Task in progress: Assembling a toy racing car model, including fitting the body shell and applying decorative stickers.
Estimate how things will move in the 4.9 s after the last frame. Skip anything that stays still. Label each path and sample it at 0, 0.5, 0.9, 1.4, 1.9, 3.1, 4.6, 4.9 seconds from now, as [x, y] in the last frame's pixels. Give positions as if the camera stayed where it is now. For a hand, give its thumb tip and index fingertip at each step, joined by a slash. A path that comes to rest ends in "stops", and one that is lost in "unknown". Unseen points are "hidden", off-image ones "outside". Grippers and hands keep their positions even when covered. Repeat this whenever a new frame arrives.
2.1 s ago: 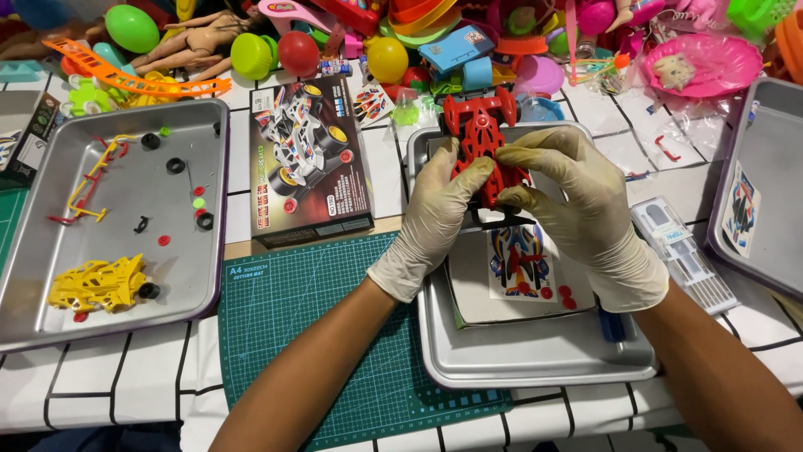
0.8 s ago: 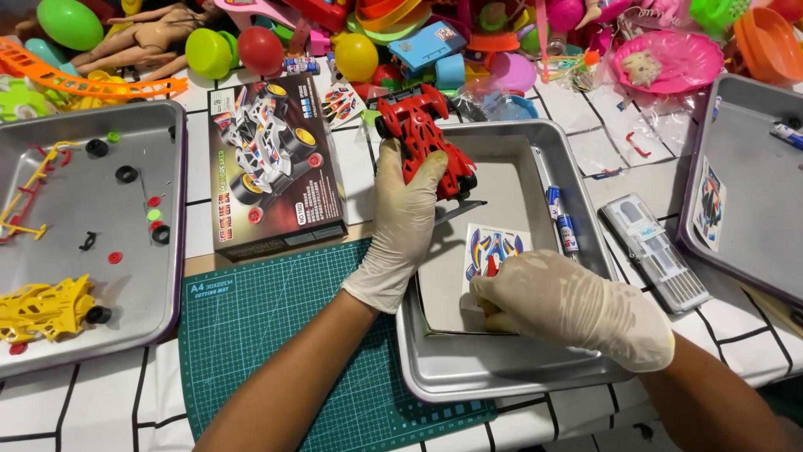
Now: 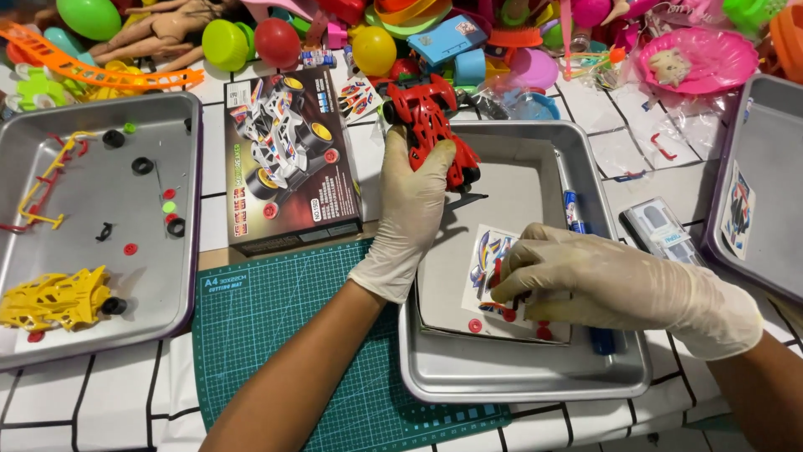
red toy racing car: [430, 133] [440, 139] [437, 140] [440, 141] [442, 144] [425, 117] [458, 146] [454, 144]
open gray cardboard box: [491, 236] [491, 236] [491, 236] [491, 236] [491, 236] [489, 212] [484, 181] [484, 181]
colorful sticker sheet: [499, 272] [499, 274] [501, 272] [501, 272] [501, 272] [504, 243] [511, 214] [511, 214]
small red plastic clip: [497, 272] [497, 272] [497, 272] [497, 272] [497, 272] [494, 228] hidden hidden
small red roller wheel: [508, 315] [508, 315] [508, 315] [508, 315] [508, 315] [511, 287] hidden hidden
left hand: [446, 145]/[432, 125] [455, 151]/[437, 115] [456, 155]/[436, 117] [455, 157]/[437, 118] [456, 156]/[438, 117] [441, 142]/[408, 93] [472, 158]/[445, 119] [466, 150]/[438, 110]
right hand: [517, 316]/[491, 306] [525, 335]/[484, 282] [539, 256]/[512, 271] [549, 206]/[531, 204] [514, 271]/[508, 264] [548, 207]/[551, 206] [508, 292]/[503, 266] [504, 295]/[508, 251]

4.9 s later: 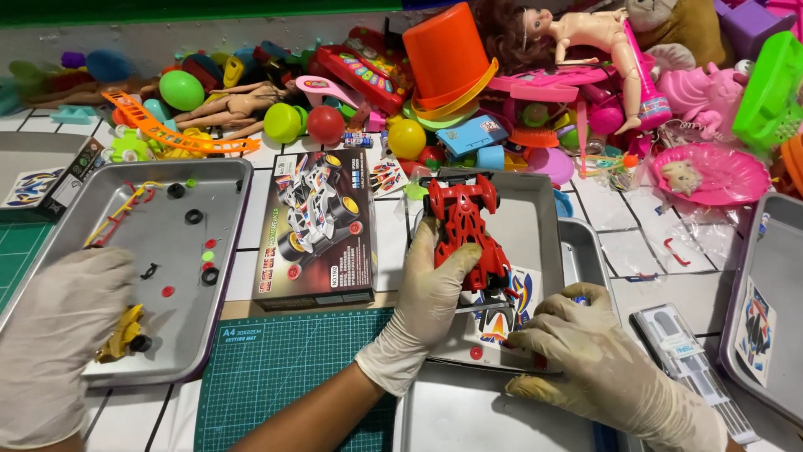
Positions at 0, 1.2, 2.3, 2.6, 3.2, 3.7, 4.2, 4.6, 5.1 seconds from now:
red toy racing car: [467, 234] [479, 246] [496, 260] [496, 268] [497, 276] [504, 279] [512, 282] [509, 278] [500, 273]
small red plastic clip: hidden [549, 314] [572, 305] [556, 307] hidden hidden hidden hidden hidden
left hand: [477, 242]/[456, 201] [489, 260]/[479, 221] [520, 283]/[504, 250] [530, 294]/[520, 262] [523, 297]/[521, 273] [528, 298]/[530, 269] [532, 303]/[533, 274] [534, 300]/[537, 272] [526, 290]/[537, 276]
right hand: [503, 386]/[511, 341] [535, 323]/[567, 325] [569, 314]/[576, 297] [570, 320]/[571, 304] [558, 323]/[556, 310] [555, 320]/[561, 310] [564, 314]/[572, 319] [553, 314]/[563, 314] [553, 313]/[556, 304]

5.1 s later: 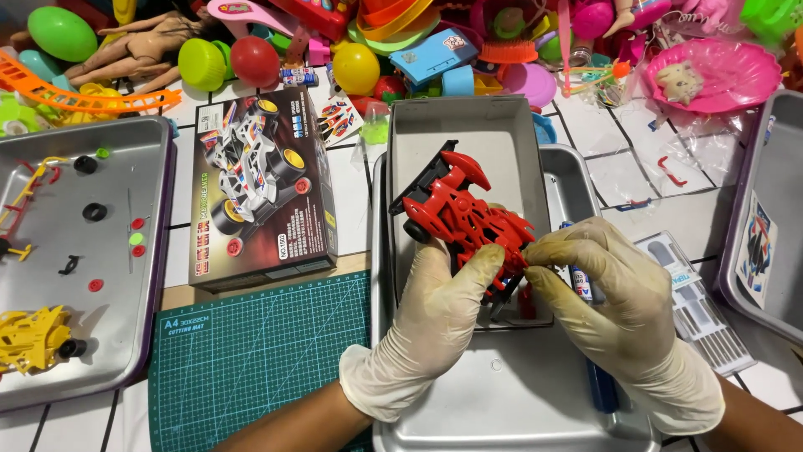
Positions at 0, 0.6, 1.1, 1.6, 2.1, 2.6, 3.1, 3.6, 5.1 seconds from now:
red toy racing car: [469, 223] [477, 222] [481, 225] [478, 222] [490, 229] [495, 232] [485, 230] [490, 229] [460, 187]
left hand: [500, 243]/[514, 223] [505, 250]/[516, 223] [511, 252]/[527, 229] [503, 250]/[508, 217] [511, 265]/[524, 238] [516, 267]/[524, 232] [515, 262]/[519, 231] [519, 261]/[520, 225] [483, 218]/[452, 157]
right hand: [534, 265]/[537, 254] [532, 266]/[541, 261] [533, 266]/[544, 269] [527, 276]/[544, 263] [530, 284]/[528, 212] [535, 284]/[535, 216] [526, 281]/[538, 220] [523, 280]/[538, 218] [493, 308]/[481, 291]

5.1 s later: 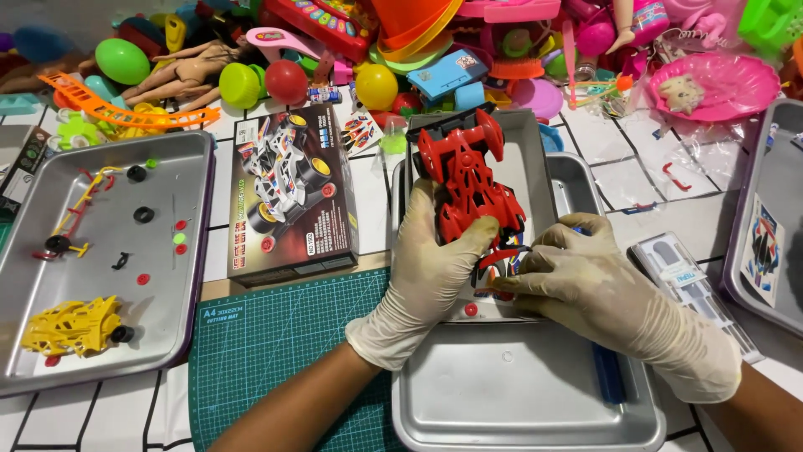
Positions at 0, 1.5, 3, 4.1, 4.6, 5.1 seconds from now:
red toy racing car: [470, 188] [510, 217] [532, 237] [535, 238] [528, 232] [436, 160]
small red roller wheel: hidden hidden [608, 191] [611, 190] [602, 176] [466, 79]
left hand: [492, 216]/[463, 163] [512, 244]/[504, 189] [522, 274]/[533, 199] [530, 273]/[540, 206] [521, 265]/[528, 197] [441, 187]/[418, 128]
right hand: [503, 303]/[492, 287] [594, 207]/[596, 187] [601, 195]/[615, 181] [608, 197]/[617, 177] [615, 196]/[640, 158] [552, 257]/[536, 239]

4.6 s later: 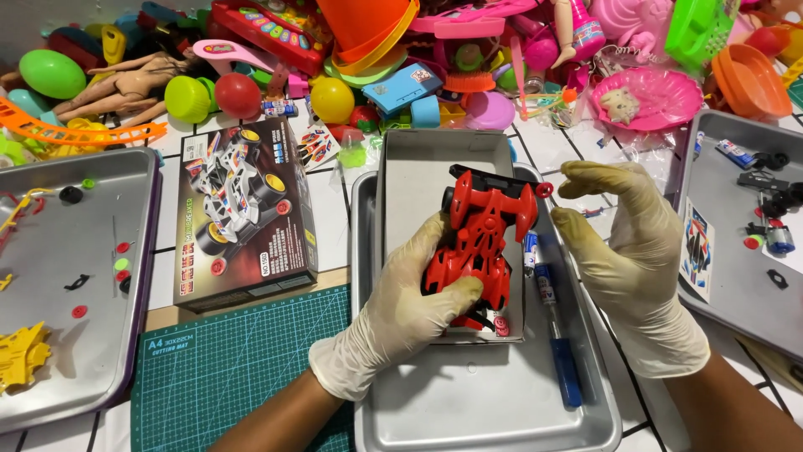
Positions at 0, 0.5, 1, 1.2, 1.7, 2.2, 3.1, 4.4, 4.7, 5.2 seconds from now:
red toy racing car: [479, 245] [387, 177] [361, 169] [375, 175] [398, 185] [409, 191] [369, 164] [377, 165] [408, 185] [412, 192]
open gray cardboard box: [450, 235] [447, 239] [455, 188] [456, 190] [449, 221] [451, 323] [457, 329] stops
colorful sticker sheet: [465, 298] [465, 298] [473, 241] [471, 243] [467, 273] [470, 369] [451, 280] stops
small red roller wheel: [545, 190] [412, 97] [378, 63] [396, 67] [430, 95] [452, 111] [393, 79] [408, 83] [441, 110] [437, 130]
left hand: [473, 278]/[478, 211] [393, 204]/[368, 144] [366, 220]/[312, 152] [380, 232]/[314, 165] [408, 222]/[374, 149] [419, 225]/[393, 158] [374, 189]/[347, 132] [386, 192]/[370, 136] [417, 204]/[405, 160] [434, 219]/[414, 185]
right hand: [558, 208]/[578, 172] [508, 265]/[492, 249] [525, 217]/[523, 206] [522, 218]/[523, 206] [508, 247]/[510, 237] [499, 339]/[508, 327] [492, 427]/[508, 422] [492, 437]/[510, 428] [484, 329]/[487, 311] [490, 247]/[487, 235]

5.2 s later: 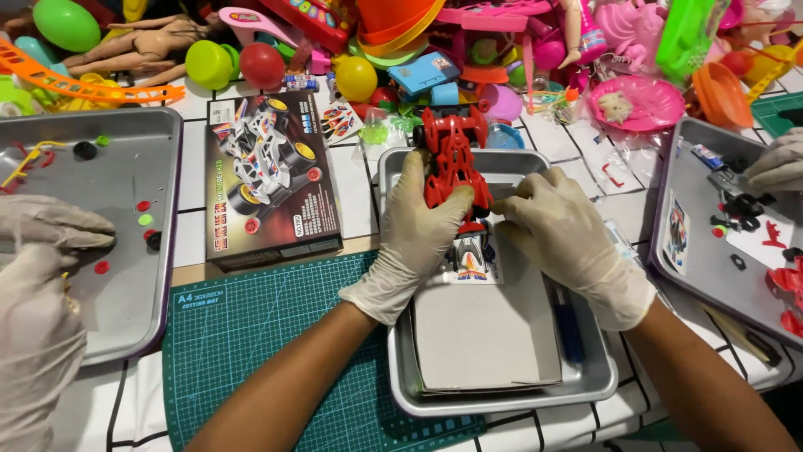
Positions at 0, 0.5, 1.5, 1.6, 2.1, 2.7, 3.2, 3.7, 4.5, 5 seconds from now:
red toy racing car: [453, 163] [453, 167] [453, 170] [453, 172] [456, 179] [492, 215] stops
small red roller wheel: [483, 107] [481, 115] [485, 109] [485, 111] [481, 116] [525, 159] [523, 162] [526, 161] hidden hidden
left hand: [474, 188]/[453, 158] [467, 194]/[447, 163] [470, 195]/[451, 160] [471, 195]/[450, 159] [474, 194]/[440, 148] [512, 244]/[503, 194] [503, 245]/[497, 199] stops
right hand: [506, 224]/[506, 212] [501, 201]/[500, 205] [492, 196]/[492, 190] [498, 184]/[495, 181] [515, 167]/[514, 168] [529, 153]/[539, 155] [522, 159]/[538, 161] [527, 155]/[536, 165] [523, 156]/[534, 164] [523, 156]/[527, 168]

